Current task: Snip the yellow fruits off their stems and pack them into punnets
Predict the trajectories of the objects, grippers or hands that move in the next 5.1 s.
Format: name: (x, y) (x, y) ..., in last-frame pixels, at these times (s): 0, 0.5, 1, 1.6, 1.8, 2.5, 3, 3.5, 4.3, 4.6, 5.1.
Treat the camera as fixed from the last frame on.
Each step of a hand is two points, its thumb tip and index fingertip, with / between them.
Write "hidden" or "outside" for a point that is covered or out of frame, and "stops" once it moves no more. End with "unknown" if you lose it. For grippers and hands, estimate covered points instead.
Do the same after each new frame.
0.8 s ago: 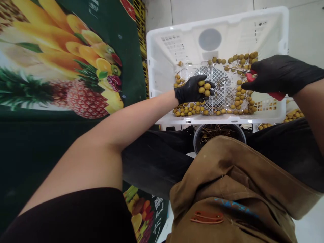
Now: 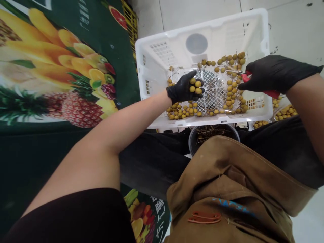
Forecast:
red-handled scissors: (246, 77) (230, 90) (228, 96) (220, 98) (218, 99) (232, 76) (249, 51) (251, 48) (251, 50) (248, 51) (247, 53)
small bunch of yellow longans: (195, 86) (193, 95) (199, 88) (199, 83) (198, 84) (216, 91) hidden hidden hidden hidden hidden
left hand: (198, 69)/(199, 84) (202, 86)/(201, 89) (205, 75)/(205, 81) (197, 54)/(206, 72) (197, 57)/(205, 73) (229, 77)/(225, 87) (223, 87)/(227, 86) (223, 89)/(230, 83) (223, 86)/(229, 79) (225, 85)/(228, 82) (224, 89)/(229, 83)
right hand: (241, 85)/(251, 86) (231, 98)/(235, 92) (227, 105)/(230, 101) (217, 104)/(221, 105) (218, 106)/(219, 107) unknown

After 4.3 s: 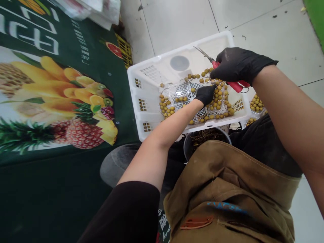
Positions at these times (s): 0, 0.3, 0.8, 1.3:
red-handled scissors: (216, 65) (215, 66) (214, 67) (211, 69)
left hand: (210, 94)/(215, 87) (212, 92)/(215, 89) (212, 96)/(215, 90) (170, 105)/(172, 103)

